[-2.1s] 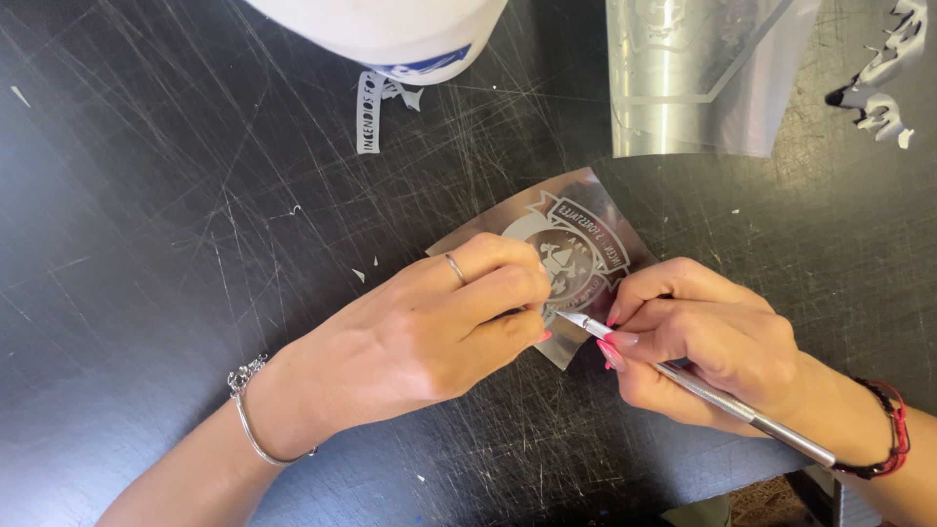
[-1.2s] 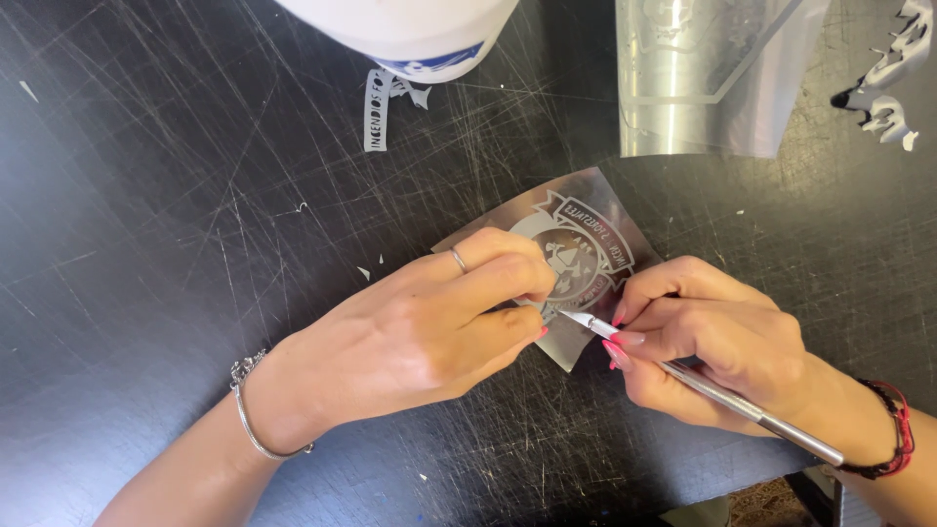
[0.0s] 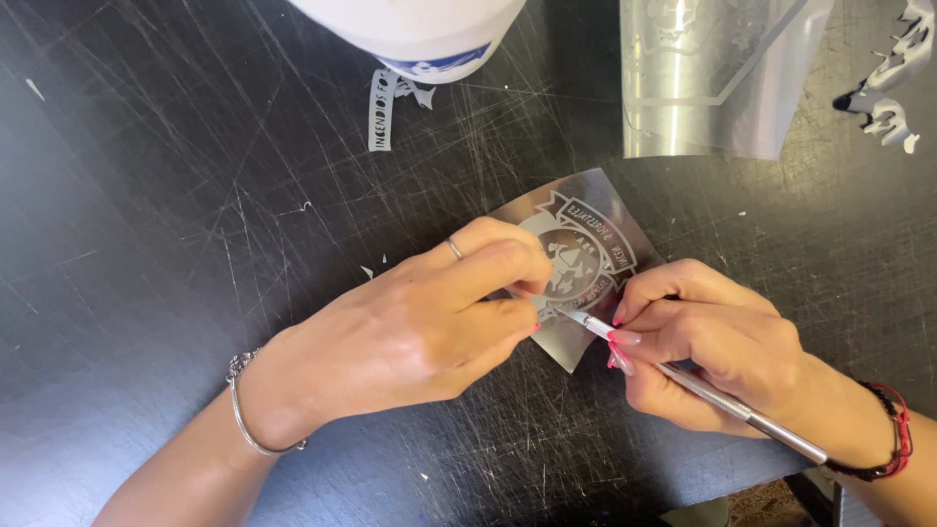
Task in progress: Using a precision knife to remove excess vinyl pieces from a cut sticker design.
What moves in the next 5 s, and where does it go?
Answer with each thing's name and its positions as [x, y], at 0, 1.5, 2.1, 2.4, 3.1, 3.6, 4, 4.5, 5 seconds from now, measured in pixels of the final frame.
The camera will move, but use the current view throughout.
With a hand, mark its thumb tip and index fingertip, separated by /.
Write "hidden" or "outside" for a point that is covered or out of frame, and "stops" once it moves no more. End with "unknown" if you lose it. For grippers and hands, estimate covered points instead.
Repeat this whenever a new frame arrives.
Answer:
silver precision knife: [691, 382] [690, 383] [693, 385] [688, 382] [687, 386] [723, 429] [708, 396] stops
left hand: [533, 302]/[480, 340] [521, 298]/[491, 326] [517, 297]/[492, 325] [517, 298]/[494, 325] [514, 294]/[484, 325] [531, 309]/[494, 345] [529, 305]/[500, 342] [522, 303]/[503, 330] [515, 295]/[503, 324]
right hand: [622, 353]/[636, 351] [620, 353]/[635, 353] [624, 351]/[634, 354] [618, 349]/[625, 349] [617, 353]/[635, 353] [660, 391]/[670, 394] [647, 363]/[661, 363] [634, 353]/[653, 356] [635, 361]/[654, 357]

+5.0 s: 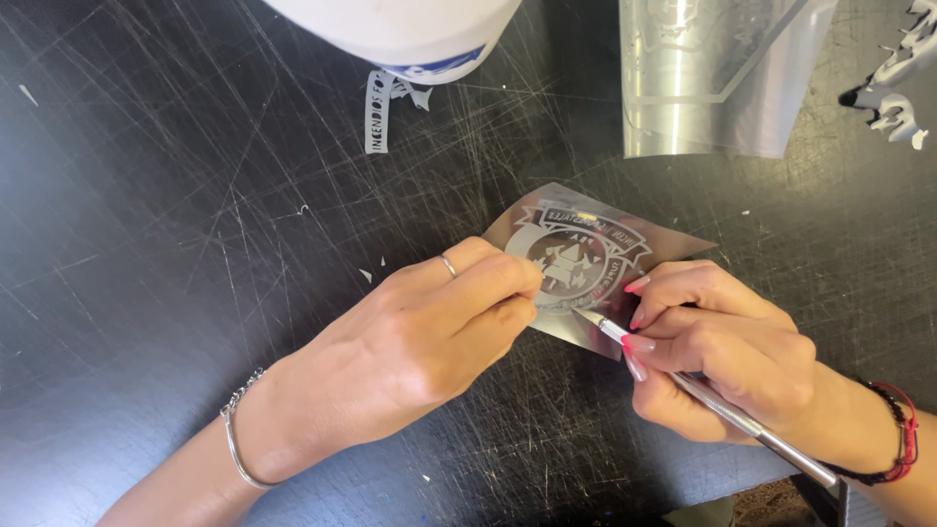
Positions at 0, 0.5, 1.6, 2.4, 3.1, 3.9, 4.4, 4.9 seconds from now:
left hand: [513, 299]/[501, 327] [529, 309]/[506, 334] [519, 299]/[481, 339] [516, 297]/[479, 336] [517, 290]/[482, 323] [513, 290]/[482, 322] [514, 300]/[504, 311] [519, 303]/[496, 330]

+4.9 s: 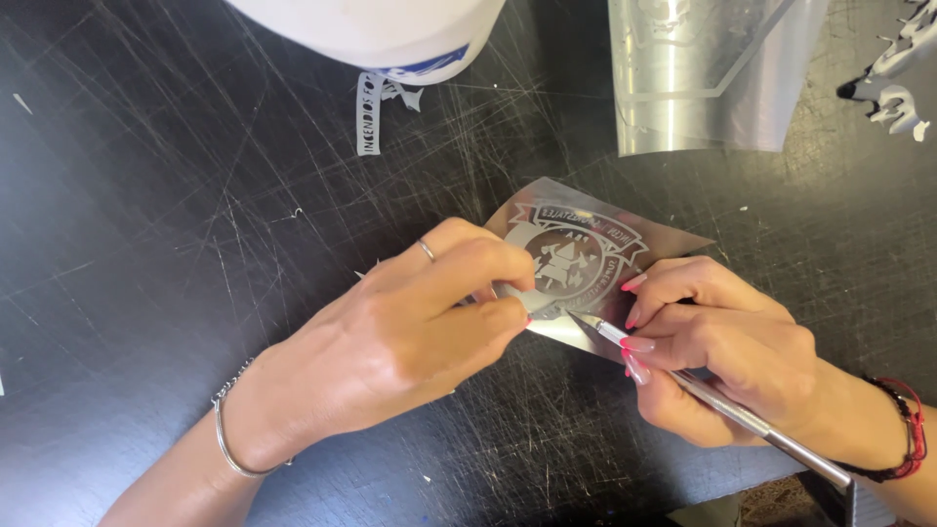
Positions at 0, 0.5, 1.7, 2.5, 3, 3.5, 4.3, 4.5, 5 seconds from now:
left hand: [513, 304]/[490, 332] [527, 319]/[495, 353] [529, 319]/[513, 337] [528, 318]/[506, 341] stops
right hand: [640, 364]/[648, 355] [639, 356]/[647, 356] [629, 366]/[642, 353] [644, 361]/[666, 356] [619, 360]/[654, 359] stops

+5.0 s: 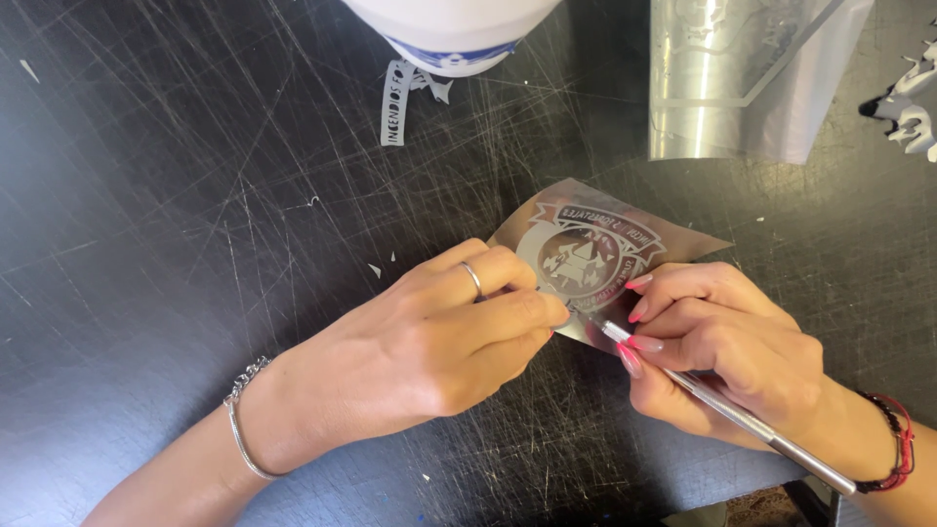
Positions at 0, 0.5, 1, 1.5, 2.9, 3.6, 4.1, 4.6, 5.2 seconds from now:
silver precision knife: [710, 397] [708, 397] [707, 397] [707, 393] [731, 392] stops
left hand: [547, 317]/[523, 342] [545, 318]/[520, 345] [545, 310]/[520, 341] [541, 317]/[515, 343] [550, 363]/[560, 332] [548, 346]/[544, 338] [536, 344]/[530, 348] [600, 384]/[590, 331] [582, 359]/[583, 319]
right hand: [625, 361]/[657, 360] [623, 358]/[659, 360] [623, 357]/[660, 361] [623, 357]/[659, 362] [635, 351]/[662, 353] [634, 350]/[664, 353] [637, 348]/[675, 362] [638, 347]/[679, 362] [633, 348]/[662, 357]

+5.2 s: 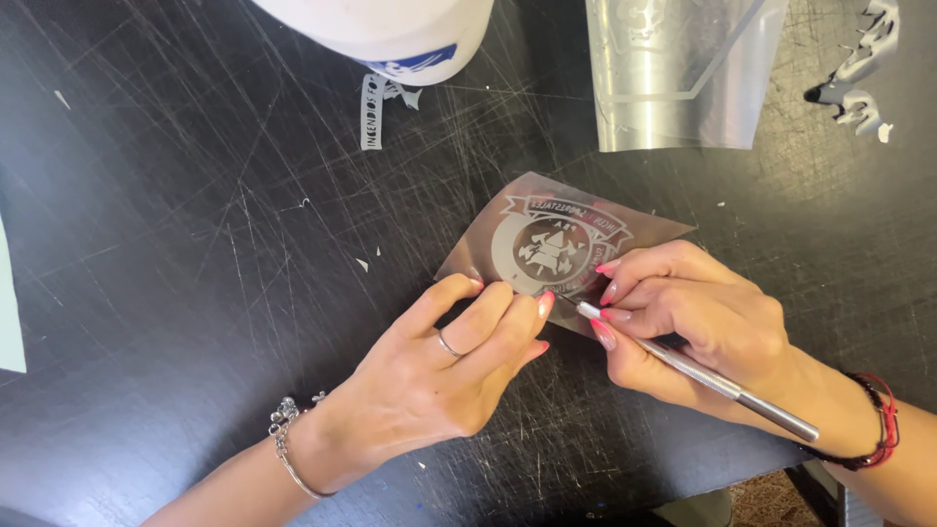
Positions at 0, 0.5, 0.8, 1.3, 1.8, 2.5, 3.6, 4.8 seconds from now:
silver precision knife: [685, 366] [697, 361] [795, 285] outside hidden hidden [711, 281] [694, 248]
small clear sheet with vinyl badge design: [552, 250] [550, 252] [550, 256] [531, 260] [549, 265] [548, 273] [539, 270] [546, 255]
left hand: [551, 339]/[548, 300] [546, 334]/[542, 304] [548, 336]/[543, 304] [537, 333]/[525, 305] [544, 345]/[532, 311] [541, 353]/[525, 320] [535, 346]/[526, 319] [543, 332]/[534, 312]
right hand: [598, 327]/[626, 335] [610, 328]/[639, 332] [720, 268]/[742, 270] outside unknown

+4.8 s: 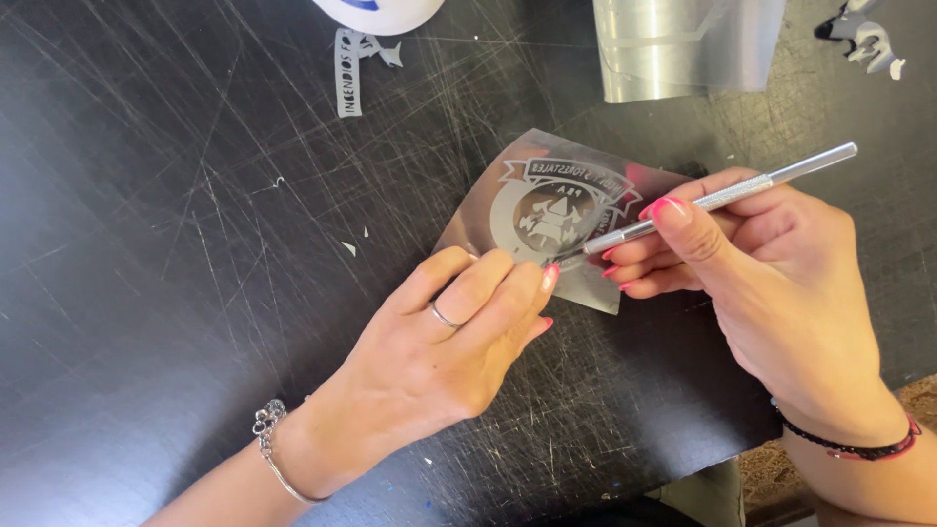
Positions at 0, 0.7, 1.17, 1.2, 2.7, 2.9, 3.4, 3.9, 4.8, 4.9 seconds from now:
silver precision knife: [709, 202] [708, 202] [743, 209] [742, 210] [708, 233] [708, 252] [708, 262] [705, 255] stops
left hand: [556, 302]/[547, 281] [552, 307]/[546, 280] [552, 313]/[545, 282] [553, 311]/[543, 285] [555, 301]/[537, 287] [551, 297]/[538, 285] [549, 299]/[538, 281] [546, 301]/[531, 287] [545, 304]/[527, 293] [542, 308]/[523, 307]
right hand: [663, 207]/[643, 214] [668, 202]/[656, 215] [702, 184]/[713, 200] [705, 185]/[710, 205] [674, 221]/[683, 228] [673, 241]/[688, 241] [687, 250]/[697, 251] [686, 239]/[695, 244] [681, 239]/[688, 242] [681, 238]/[685, 244]

